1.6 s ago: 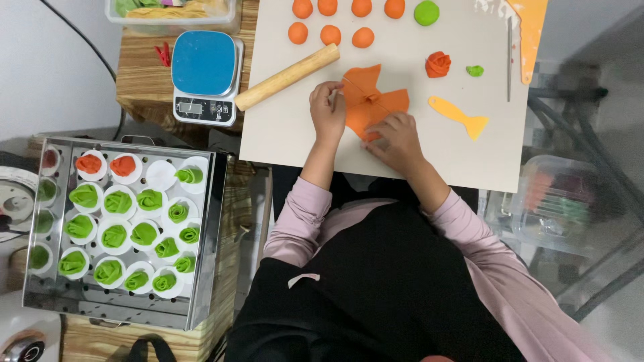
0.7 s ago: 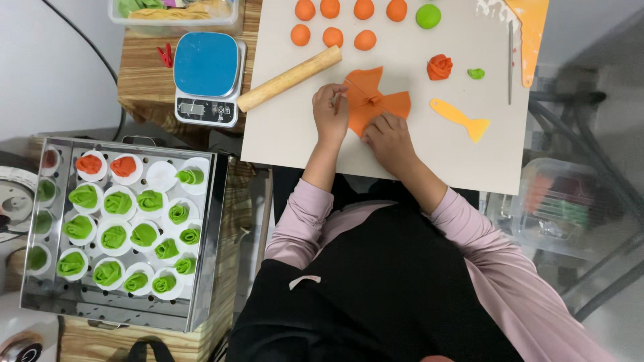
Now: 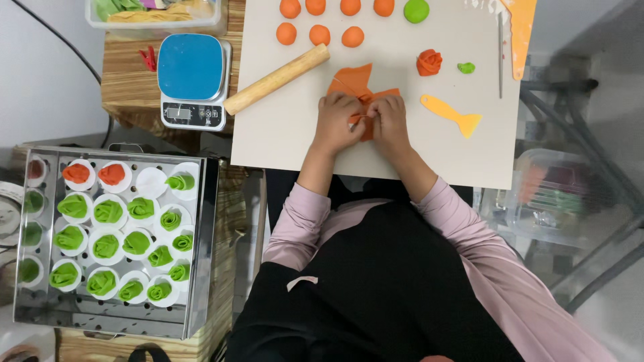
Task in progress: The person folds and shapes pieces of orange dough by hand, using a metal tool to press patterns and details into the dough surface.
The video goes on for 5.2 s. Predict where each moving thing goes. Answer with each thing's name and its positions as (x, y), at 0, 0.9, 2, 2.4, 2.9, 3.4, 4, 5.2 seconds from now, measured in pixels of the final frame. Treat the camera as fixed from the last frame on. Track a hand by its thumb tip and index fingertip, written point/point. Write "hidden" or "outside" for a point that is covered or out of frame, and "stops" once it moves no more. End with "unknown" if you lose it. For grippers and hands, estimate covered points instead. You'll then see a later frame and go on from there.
left hand: (364, 122)/(362, 115) (354, 115)/(357, 102) (352, 89)/(351, 85) (353, 90)/(352, 85) (354, 92)/(355, 90) (353, 93)/(353, 94) (353, 95)/(355, 94) (365, 103)/(354, 95)
right hand: (372, 109)/(373, 115) (376, 103)/(377, 103) (368, 109)/(368, 105) (368, 108)/(367, 104) (373, 105)/(375, 103) (368, 106)/(369, 105) (374, 101)/(376, 98) (371, 104)/(372, 100)

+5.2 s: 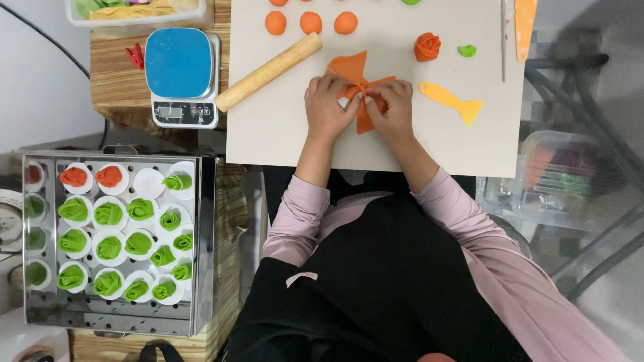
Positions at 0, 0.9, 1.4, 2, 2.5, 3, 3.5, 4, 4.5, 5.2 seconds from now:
thin metal stick tool: (503, 39) (503, 39) (503, 39) (490, 49) (418, 79) (390, 106) (411, 82) (400, 86) (404, 84) (399, 89)
left hand: (360, 96)/(349, 88) (348, 93)/(347, 87) (342, 90)/(347, 85) (338, 90)/(346, 82) (360, 96)/(352, 71) (361, 102)/(353, 101) (337, 81)/(339, 90) (340, 81)/(344, 97) stops
right hand: (367, 96)/(368, 92) (366, 97)/(369, 95) (439, 79)/(436, 69) (497, 78)/(506, 73) (439, 121)/(442, 111) (380, 114)/(383, 89) (412, 73)/(399, 85) (395, 87)/(391, 88) (399, 82)/(394, 87) (393, 90)/(387, 92)

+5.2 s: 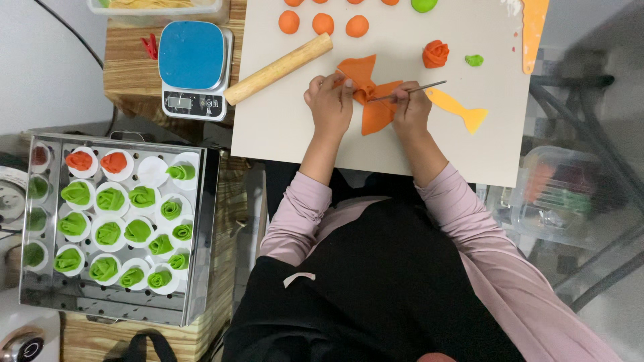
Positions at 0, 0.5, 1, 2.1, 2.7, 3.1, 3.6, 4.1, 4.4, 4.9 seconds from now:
thin metal stick tool: (406, 92) (401, 94) (396, 96) (379, 59) (376, 64) (375, 69) (374, 68) (376, 63) stops
left hand: (350, 81)/(353, 96) (349, 80)/(353, 97) (343, 79)/(350, 91) (334, 75)/(348, 89) (340, 74)/(350, 89) (343, 75)/(349, 86) (343, 73)/(353, 86) stops
right hand: (400, 92)/(394, 94) (394, 96)/(390, 98) (392, 99)/(383, 97) (374, 71)/(369, 72) (372, 73)/(367, 76) (369, 75)/(367, 78) (368, 77)/(366, 77) (373, 70)/(369, 72) stops

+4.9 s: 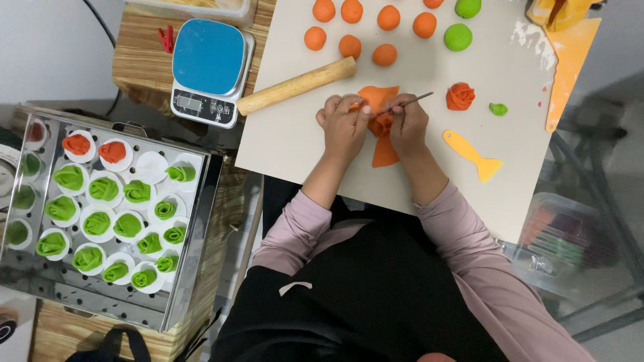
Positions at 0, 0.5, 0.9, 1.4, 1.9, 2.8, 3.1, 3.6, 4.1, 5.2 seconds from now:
thin metal stick tool: (401, 105) (402, 105) (403, 104) (403, 106) (407, 103) (491, 86) (445, 119) (447, 124) (460, 105) (442, 113)
left hand: (369, 108)/(369, 120) (367, 108)/(368, 118) (368, 109)/(369, 119) (369, 107)/(370, 121) (368, 109)/(371, 123) (357, 107)/(368, 118) (352, 109)/(366, 116) (351, 113)/(364, 119) (349, 114)/(368, 118) (363, 115)/(362, 110)
right hand: (396, 108)/(391, 107) (396, 109)/(391, 108) (397, 107)/(392, 108) (396, 105)/(390, 109) (399, 104)/(392, 107) (475, 110)/(464, 114) (450, 130)/(443, 129) (448, 131)/(449, 125) (437, 110)/(436, 111) (421, 114)/(425, 113)

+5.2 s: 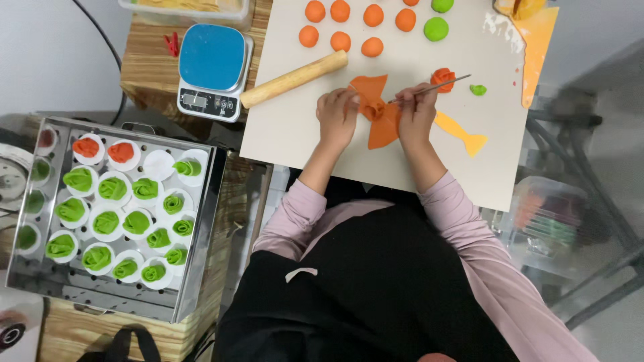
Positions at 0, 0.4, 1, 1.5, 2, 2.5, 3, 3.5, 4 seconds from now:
thin metal stick tool: (429, 88) (428, 90) (379, 91) (373, 94) (376, 88) (418, 76) (430, 94) (426, 94) (421, 93)
left hand: (357, 98)/(356, 96) (377, 140)/(363, 113) (370, 134)/(356, 111) (371, 134)/(355, 112) (373, 138)/(361, 112) (375, 136)/(359, 109) stops
right hand: (410, 91)/(413, 90) (411, 90)/(410, 87) (377, 101)/(374, 99) (365, 97)/(371, 99) (368, 91)/(375, 93) (408, 80)/(404, 80) (437, 111)/(438, 105) (416, 110)/(415, 105) (414, 103)/(417, 105)

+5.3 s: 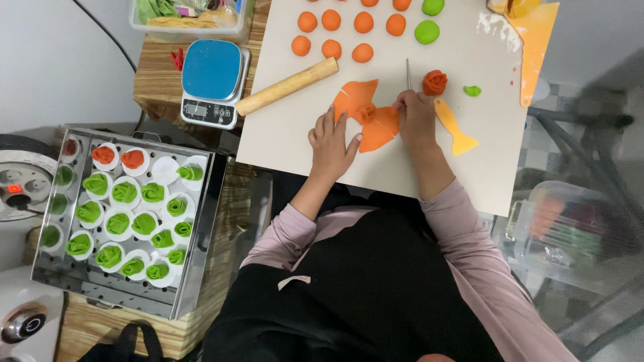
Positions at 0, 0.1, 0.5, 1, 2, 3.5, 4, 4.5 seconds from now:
left hand: (361, 136)/(345, 115) (360, 135)/(345, 115) (358, 135)/(345, 116) (364, 139)/(358, 125) (368, 130)/(367, 127) (358, 124)/(355, 121) stops
right hand: (394, 101)/(400, 105) (396, 100)/(400, 105) (395, 101)/(396, 108) (402, 95)/(400, 101) (383, 107)/(394, 102) (378, 102)/(375, 101) stops

